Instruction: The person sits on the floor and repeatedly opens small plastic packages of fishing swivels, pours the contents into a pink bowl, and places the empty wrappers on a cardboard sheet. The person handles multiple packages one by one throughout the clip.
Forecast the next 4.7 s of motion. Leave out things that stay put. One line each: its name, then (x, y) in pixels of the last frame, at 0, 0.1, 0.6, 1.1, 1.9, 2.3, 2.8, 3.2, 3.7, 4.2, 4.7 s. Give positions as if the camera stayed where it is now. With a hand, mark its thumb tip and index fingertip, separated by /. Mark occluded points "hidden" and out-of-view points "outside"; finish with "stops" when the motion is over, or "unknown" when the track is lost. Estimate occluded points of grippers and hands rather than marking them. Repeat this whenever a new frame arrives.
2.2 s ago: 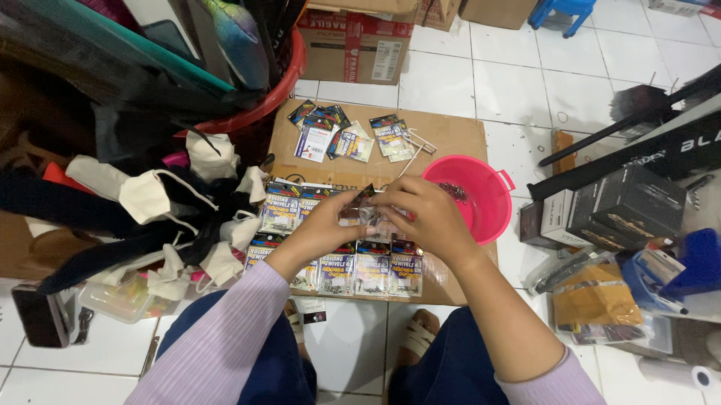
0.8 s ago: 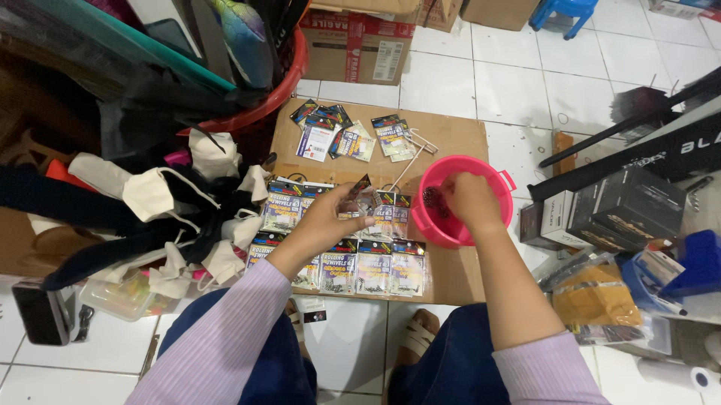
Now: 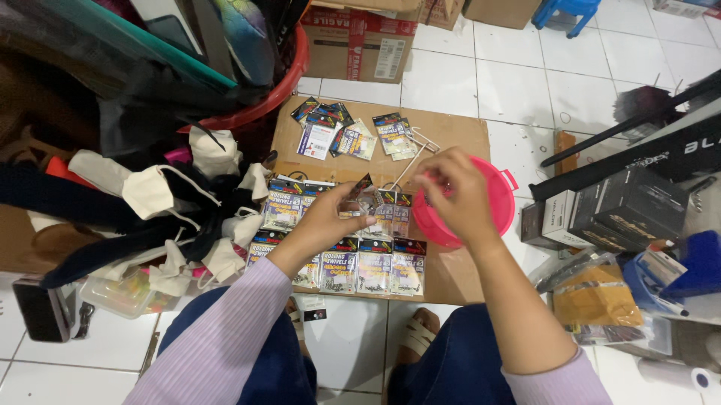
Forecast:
clear swivel packet with black header and printed card: (358, 199) (359, 199) (361, 202) (360, 200) (360, 199) (362, 201) (364, 203) (377, 197) (375, 208) (368, 200) (375, 205)
left hand: (375, 222)/(370, 186) (374, 222)/(369, 187) (378, 223)/(374, 188) (374, 221)/(368, 187) (374, 222)/(370, 188) (380, 221)/(375, 187) (384, 222)/(381, 189) (387, 208)/(390, 193) (374, 204)/(385, 207) (371, 199)/(375, 194) (365, 191)/(378, 201)
right hand: (413, 176)/(416, 173) (397, 188)/(399, 182) (383, 202)/(381, 198) (452, 189)/(453, 184) (453, 198)/(451, 199) (415, 186)/(414, 178) (385, 198)/(379, 192) (391, 191)/(389, 186) (390, 194)/(388, 188) (383, 197)/(378, 201) (377, 190)/(375, 199)

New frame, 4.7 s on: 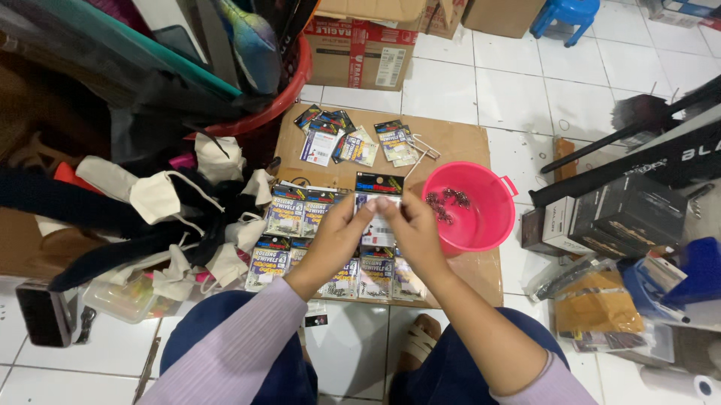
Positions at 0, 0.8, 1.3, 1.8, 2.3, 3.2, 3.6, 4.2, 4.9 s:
clear swivel packet with black header and printed card: (377, 210) (388, 248) (393, 253) (403, 208) (373, 200) hidden hidden hidden hidden
left hand: (368, 197)/(381, 206) (376, 232)/(396, 249) (376, 241)/(397, 247) (365, 214)/(369, 206) (364, 205)/(368, 186) (284, 205)/(285, 204) (274, 203)/(280, 209) (327, 174)/(315, 154) (336, 156)/(312, 129)
right hand: (380, 196)/(378, 205) (397, 234)/(400, 251) (409, 243)/(417, 264) (417, 211)/(416, 236) (387, 205)/(397, 205) (398, 202)/(395, 197) (424, 186)/(419, 182) (482, 165)/(476, 162) (469, 171)/(471, 159)

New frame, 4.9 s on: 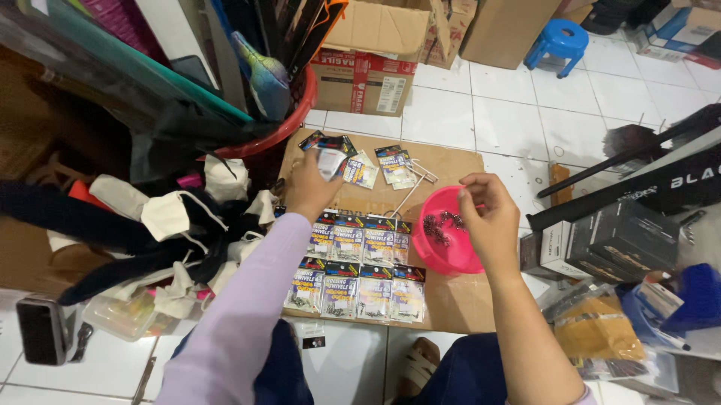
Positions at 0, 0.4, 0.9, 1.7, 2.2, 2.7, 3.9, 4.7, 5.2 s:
clear swivel packet with black header and printed card: (330, 162) (375, 219) (387, 223) (383, 223) (379, 236) (378, 221) stops
left hand: (336, 177)/(314, 152) (383, 213)/(381, 201) (383, 236)/(383, 218) (388, 236)/(393, 224) (374, 218)/(395, 227) (390, 227)/(395, 212) (376, 250)/(378, 204) (378, 242)/(379, 205) (385, 242)/(382, 204)
right hand: (462, 193)/(464, 182) (419, 209)/(413, 194) (394, 230)/(411, 190) (390, 222)/(398, 222) (403, 219)/(400, 213) (408, 219)/(398, 218) (396, 251)/(385, 243) (389, 264)/(374, 227) (426, 220)/(412, 206)

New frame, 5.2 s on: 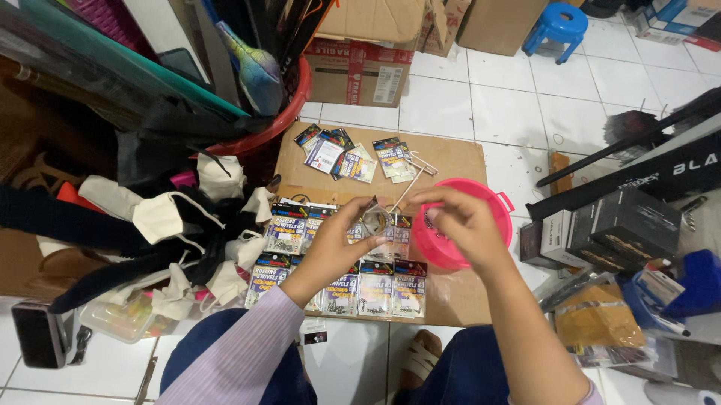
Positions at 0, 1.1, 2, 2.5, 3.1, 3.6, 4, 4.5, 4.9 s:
right hand: (428, 216)/(413, 201) (451, 230)/(455, 229) (452, 206)/(453, 196) (408, 218)/(406, 201) (398, 224)/(390, 212) (425, 202)/(424, 190) (455, 217)/(455, 215) (440, 235)/(451, 229) (443, 237)/(449, 235)

